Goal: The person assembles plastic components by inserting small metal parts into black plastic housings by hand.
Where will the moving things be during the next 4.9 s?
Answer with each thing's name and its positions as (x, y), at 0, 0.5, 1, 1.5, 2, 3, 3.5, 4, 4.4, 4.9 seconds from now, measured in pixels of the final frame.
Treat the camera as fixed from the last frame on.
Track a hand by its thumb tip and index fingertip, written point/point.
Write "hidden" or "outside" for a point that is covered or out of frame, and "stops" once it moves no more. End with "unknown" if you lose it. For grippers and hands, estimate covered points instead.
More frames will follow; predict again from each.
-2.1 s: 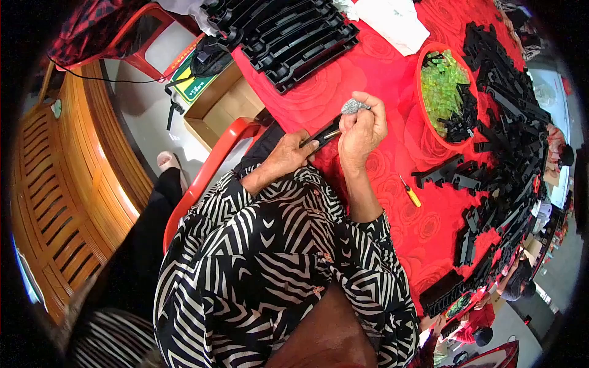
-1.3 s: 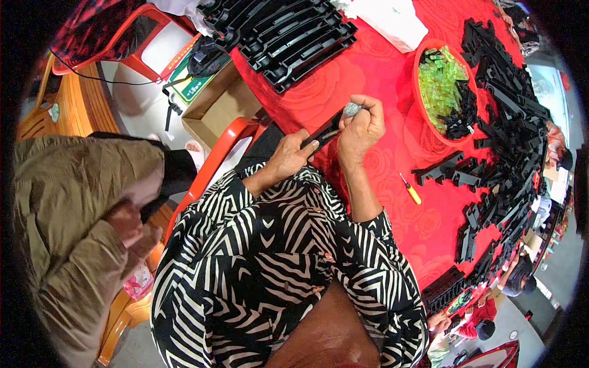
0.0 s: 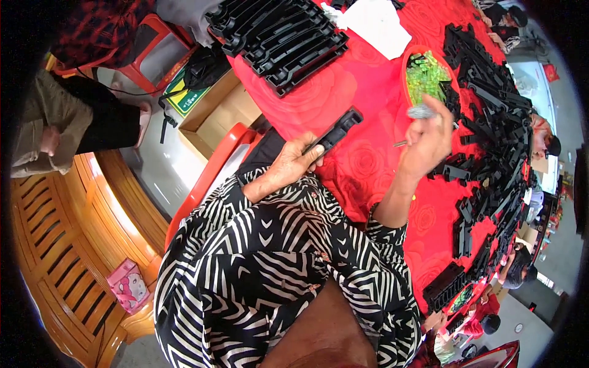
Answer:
long black plastic housing: (324, 141) (339, 151) (353, 123) (333, 109) (352, 123) (356, 158) (351, 175) stops
metal awl with gray wrapped handle: (420, 113) (405, 129) (391, 144) (347, 157) (369, 153) (387, 161) (375, 180) (380, 174) stops
left hand: (321, 148)/(320, 152) (335, 156)/(336, 159) (328, 148)/(322, 134) (334, 105)/(346, 107) (350, 126)/(356, 132) (358, 157)/(357, 169) (352, 175)/(353, 187) stops
right hand: (439, 118)/(428, 100) (370, 122)/(369, 113) (406, 131)/(404, 127) (361, 154)/(361, 145) (385, 152)/(378, 142) (404, 155)/(401, 128) (386, 176)/(383, 151) (396, 168)/(391, 144) (400, 170)/(391, 146) (395, 175)/(390, 150)

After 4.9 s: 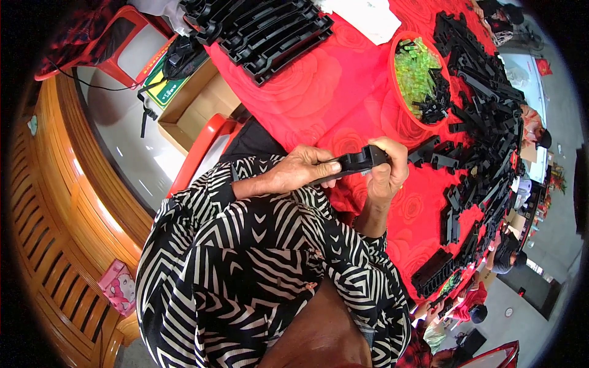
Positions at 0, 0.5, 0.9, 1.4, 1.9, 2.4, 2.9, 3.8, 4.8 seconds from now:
long black plastic housing: (338, 167) (337, 159) (335, 155) (336, 155) (303, 127) stops
metal awl with gray wrapped handle: (365, 172) (369, 163) (366, 154) (372, 153) (394, 128) (333, 96) stops
left hand: (338, 164)/(339, 177) (334, 161)/(333, 171) (334, 155)/(332, 167) (332, 157)/(333, 169) (299, 129)/(297, 142) (296, 132)/(294, 145) (296, 133)/(295, 146) (297, 136)/(294, 147) (296, 132)/(297, 142)
right hand: (382, 169)/(376, 141) (389, 157)/(382, 131) (390, 146)/(375, 124) (392, 148)/(384, 125) (409, 123)/(406, 107) (354, 80)/(345, 75) (344, 82)/(336, 79) (353, 84)/(343, 81) (351, 85)/(342, 80)

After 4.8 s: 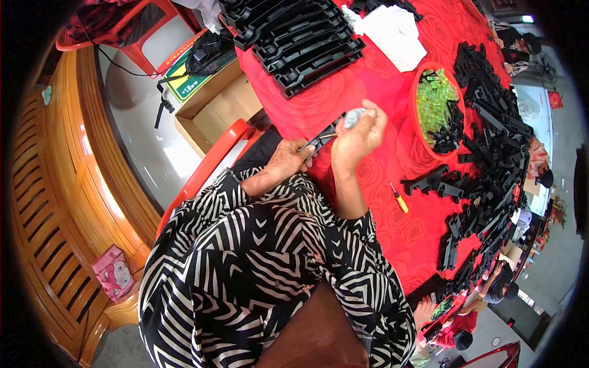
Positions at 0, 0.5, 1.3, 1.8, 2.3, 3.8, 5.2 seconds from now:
long black plastic housing: (318, 142) (318, 141) (326, 139) (290, 33) outside hidden hidden
metal awl with gray wrapped handle: (352, 119) (398, 170) (389, 178) (382, 175) (374, 174) (355, 174) (406, 175)
left hand: (313, 147)/(313, 157) (314, 145)/(318, 155) (320, 142)/(313, 141) (304, 45)/(294, 41) (285, 5)/outside (325, 119)/(323, 119) (342, 133)/(346, 112)
right hand: (374, 110)/(366, 103) (424, 164)/(419, 154) (412, 170)/(407, 163) (401, 164)/(397, 159) (392, 164)/(387, 159) (368, 162)/(363, 160) (416, 174)/(427, 181)

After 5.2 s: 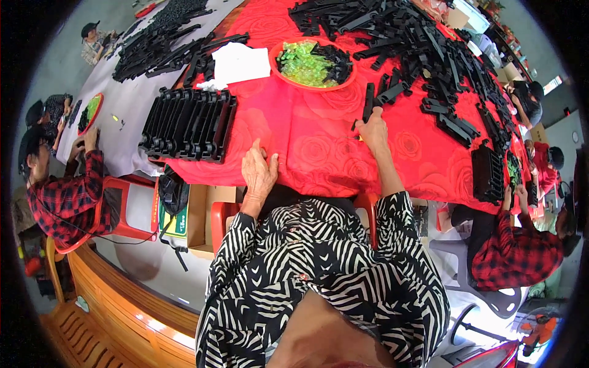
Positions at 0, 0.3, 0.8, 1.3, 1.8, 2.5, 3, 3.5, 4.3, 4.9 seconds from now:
metal awl with gray wrapped handle: (357, 128) (380, 123) (325, 156) (294, 189) (296, 196) (344, 130) (310, 69) (308, 84) (301, 123) (291, 128)
long black plastic housing: (368, 102) (377, 103) (290, 119) (257, 148) (263, 153) (267, 156) (271, 157) (262, 156) (279, 150) (278, 154)
small translucent green vial: hidden hidden hidden hidden hidden hidden hidden hidden (293, 138) (284, 153)
left hand: (276, 155)/(260, 139) (271, 156)/(263, 147) (276, 154)/(274, 137) (265, 145)/(263, 134) (269, 148)/(270, 136) (274, 155)/(271, 150) (278, 154)/(279, 151) (271, 152)/(272, 153) (292, 161)/(288, 148) (290, 164)/(289, 154)
right hand: (363, 118)/(376, 112) (393, 115)/(386, 115) (339, 136)/(318, 131) (301, 165)/(285, 178) (303, 172)/(290, 187) (341, 119)/(339, 122) (311, 74)/(314, 69) (316, 65)/(318, 63) (301, 129)/(298, 123) (294, 145)/(286, 139)

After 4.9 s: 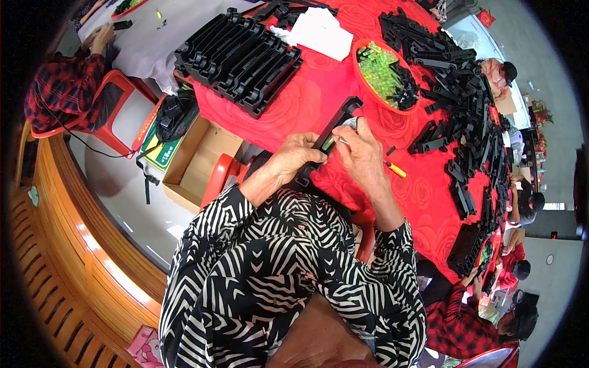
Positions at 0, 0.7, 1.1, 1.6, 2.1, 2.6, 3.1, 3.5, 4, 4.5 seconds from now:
metal awl with gray wrapped handle: (350, 124) (391, 126) (365, 138) (367, 148) (367, 147) (355, 149) (358, 149) (357, 151) (362, 149) (369, 138)
long black plastic housing: (325, 142) (340, 150) (340, 162) (337, 169) (340, 167) (331, 169) (331, 169) (332, 170) (333, 170) (324, 160)
small translucent green vial: (329, 144) (339, 153) (335, 165) (330, 170) (332, 169) (329, 169) (325, 168) (327, 172) (328, 171) (323, 160)
left hand: (326, 156)/(328, 146) (333, 157)/(331, 158) (334, 167)/(326, 170) (331, 170)/(324, 173) (328, 170)/(323, 169) (322, 171)/(319, 166) (320, 174)/(322, 172) (322, 177)/(327, 166) (320, 174)/(320, 171) (317, 164)/(311, 160)
right hand: (342, 141)/(340, 132) (393, 127)/(397, 115) (381, 132)/(369, 132) (380, 146)/(371, 146) (381, 142)/(369, 143) (368, 143)/(359, 145) (371, 143)/(361, 146) (368, 145)/(360, 148) (375, 146)/(365, 145) (385, 142)/(369, 138)

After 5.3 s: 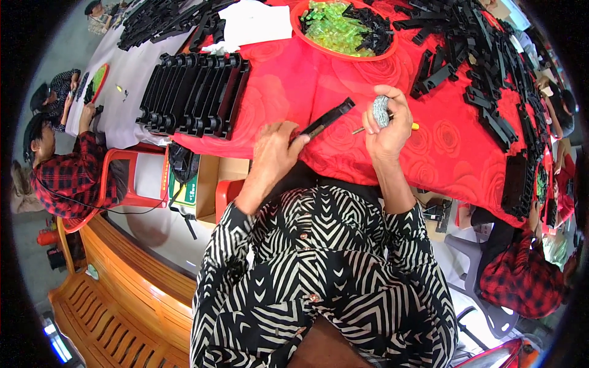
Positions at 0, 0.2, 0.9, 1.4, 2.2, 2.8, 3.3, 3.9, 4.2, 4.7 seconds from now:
metal awl with gray wrapped handle: (380, 112) (362, 108) (342, 121) (338, 120) (352, 115) (344, 115) (355, 109) (401, 92) hidden hidden
long black plastic housing: (315, 129) (316, 130) (325, 139) (328, 135) (331, 134) (329, 137) (335, 131) (326, 119) (328, 128) (303, 116)
small translucent green vial: (316, 131) (318, 131) hidden hidden (333, 134) (335, 132) (336, 131) (324, 121) (325, 131) (302, 120)
left hand: (304, 141)/(293, 130) (301, 153)/(290, 137) (320, 157)/(313, 145) (321, 154)/(314, 143) (320, 155)/(312, 145) (322, 154)/(313, 147) (321, 154)/(312, 147) (290, 142)/(283, 123) (278, 152)/(270, 128) (273, 140)/(263, 128)
right hand: (391, 98)/(377, 88) (375, 92)/(358, 85) (350, 109)/(338, 104) (345, 107)/(333, 106) (361, 103)/(349, 97) (352, 103)/(339, 100) (370, 93)/(359, 91) (416, 88)/(410, 78) (425, 110)/(409, 92) (349, 84)/(353, 92)

